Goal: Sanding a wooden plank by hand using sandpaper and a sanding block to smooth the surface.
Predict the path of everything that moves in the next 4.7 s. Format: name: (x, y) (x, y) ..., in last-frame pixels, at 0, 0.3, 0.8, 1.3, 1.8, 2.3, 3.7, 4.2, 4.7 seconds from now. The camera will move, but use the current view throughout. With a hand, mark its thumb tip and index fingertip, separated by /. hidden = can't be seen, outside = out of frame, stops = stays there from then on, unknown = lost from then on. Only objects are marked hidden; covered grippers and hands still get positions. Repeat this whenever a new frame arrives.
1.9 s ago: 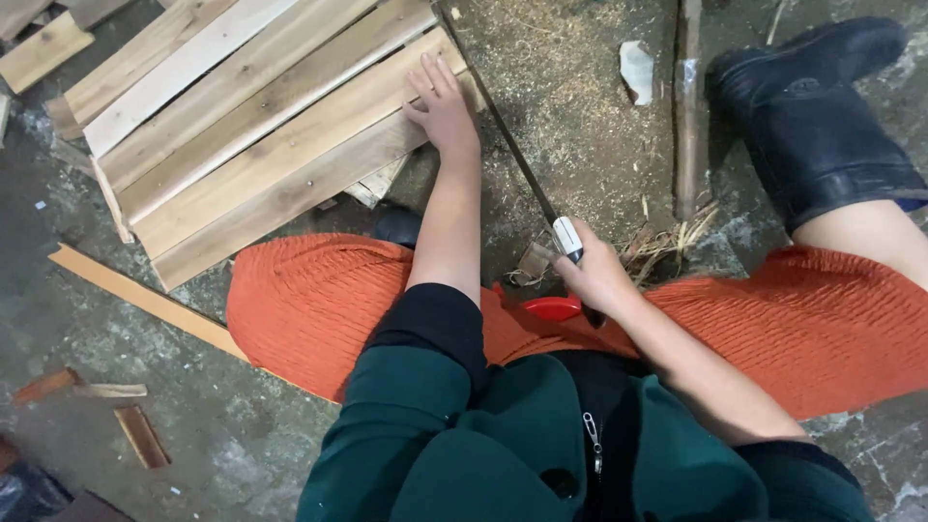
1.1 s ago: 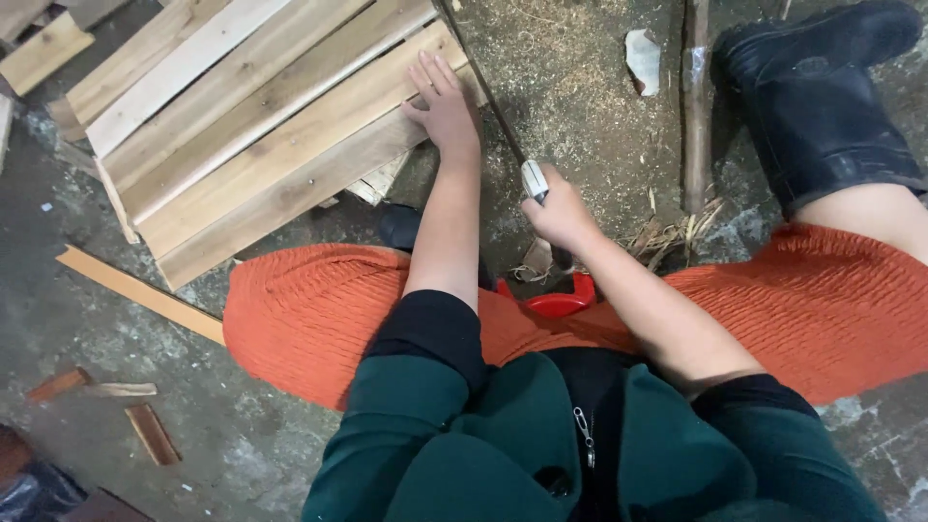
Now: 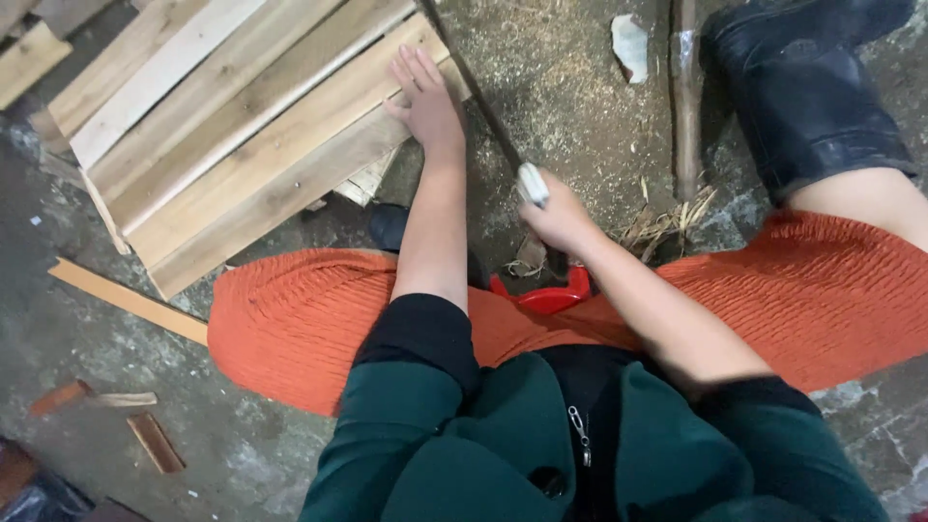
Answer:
hand saw with black and white handle: (494, 125) (503, 146) (502, 133) (491, 113) (539, 157) (526, 169) (497, 130) stops
left hand: (436, 99)/(418, 50) (436, 93)/(415, 51) (432, 88)/(418, 47) (428, 89)/(414, 48) (448, 75)/(416, 43) (434, 86)/(418, 41) (440, 89)/(424, 44) (406, 107)/(414, 47) (430, 91)/(415, 42)
right hand: (530, 208)/(523, 181) (541, 243)/(536, 206) (535, 221)/(531, 186) (525, 202)/(531, 159) (576, 255)/(567, 219) (566, 267)/(557, 239) (525, 217)/(528, 173) (527, 207)/(529, 161) (528, 216)/(526, 176)

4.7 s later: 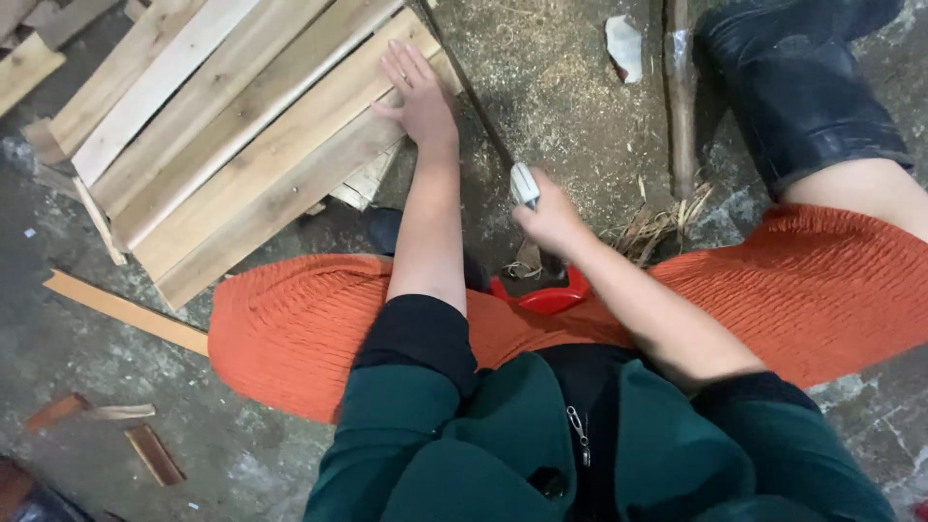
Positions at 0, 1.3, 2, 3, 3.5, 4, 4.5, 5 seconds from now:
hand saw with black and white handle: (489, 126) (507, 140) (517, 157) (511, 159) (498, 134) (480, 98) (472, 88) (479, 106)
left hand: (424, 93)/(408, 45) (408, 89)/(401, 33) (411, 75)/(399, 24) (413, 80)/(405, 29) (416, 65)/(401, 21) (409, 74)/(397, 19) (425, 60)/(394, 21) (414, 86)/(398, 29)
right hand: (525, 212)/(521, 173) (548, 239)/(541, 191) (559, 252)/(552, 216) (542, 251)/(542, 219) (537, 226)/(534, 179) (517, 193)/(514, 152) (511, 185)/(510, 141) (520, 192)/(520, 149)

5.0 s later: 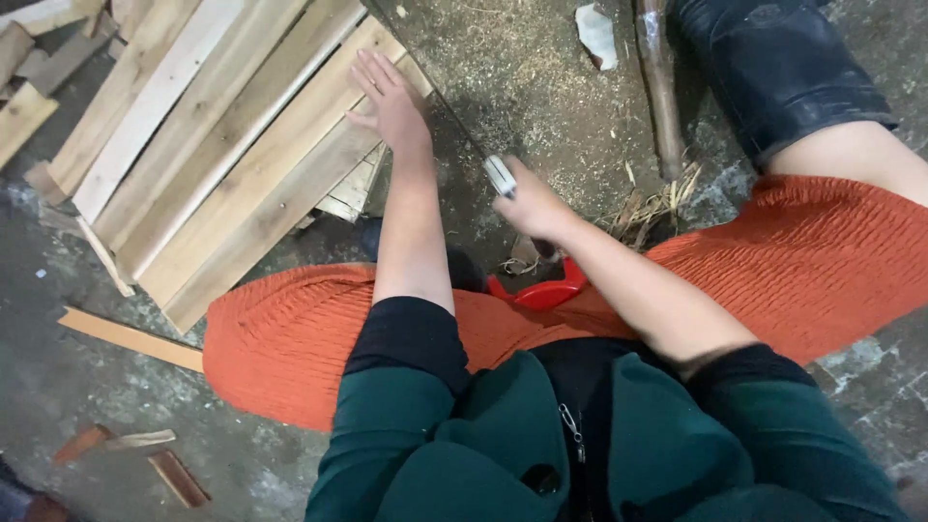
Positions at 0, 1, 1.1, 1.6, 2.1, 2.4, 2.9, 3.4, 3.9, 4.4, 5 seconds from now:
hand saw with black and white handle: (458, 122) (493, 161) (461, 123) (470, 129) (589, 123) (565, 143) (581, 134) (564, 112) (545, 100) (536, 121) (537, 130)
left hand: (395, 107)/(375, 53) (391, 94)/(378, 43) (393, 102)/(376, 47) (396, 100)/(377, 49) (394, 137)/(358, 97) (442, 138)/(408, 74) (441, 124)/(413, 87) (513, 96)/(517, 101) (500, 94)/(502, 103) (460, 100)/(463, 92) (458, 97)/(448, 67)
right hand: (507, 202)/(503, 159) (531, 247)/(529, 215) (508, 202)/(506, 162) (512, 214)/(519, 168) (626, 241)/(618, 207) (607, 257)/(598, 210) (615, 246)/(612, 211) (594, 213)/(606, 169) (581, 209)/(579, 172) (578, 217)/(575, 186) (591, 231)/(588, 180)

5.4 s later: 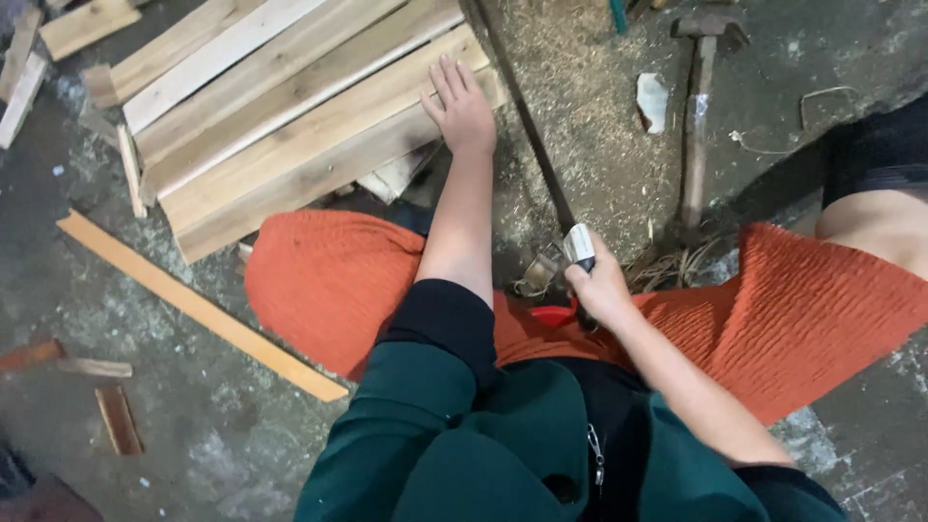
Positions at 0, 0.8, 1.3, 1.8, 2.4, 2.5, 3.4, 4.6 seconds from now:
hand saw with black and white handle: (548, 174) (543, 174) (521, 135) (535, 162) (536, 155) (526, 132) (541, 158) (533, 142)
right hand: (576, 275)/(584, 226) (573, 275)/(571, 235) (547, 221)/(544, 183) (559, 255)/(555, 214) (560, 249)/(562, 201) (549, 221)/(550, 177) (572, 252)/(573, 200) (556, 233)/(561, 183)

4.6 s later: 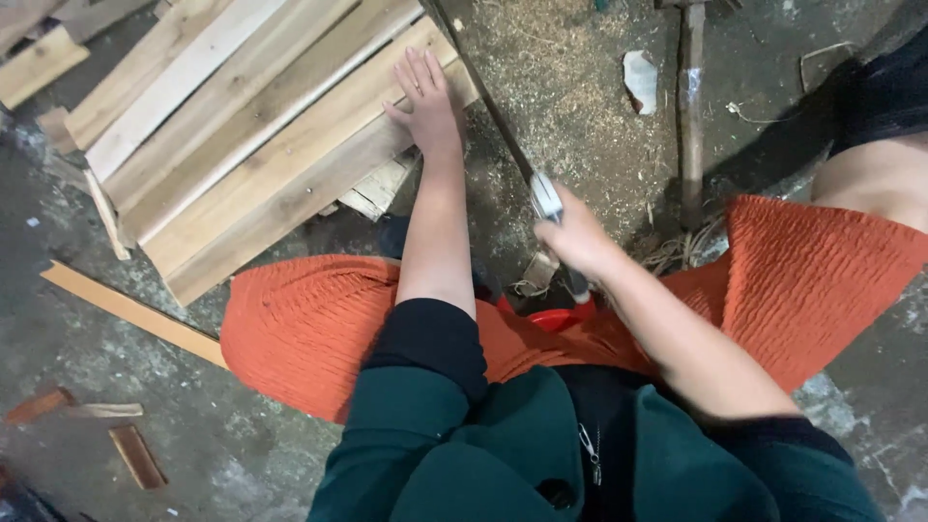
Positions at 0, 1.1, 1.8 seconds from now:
hand saw with black and white handle: (509, 139) (492, 110) (501, 133)
right hand: (544, 233)/(544, 178) (526, 205)/(519, 158) (535, 229)/(530, 180)

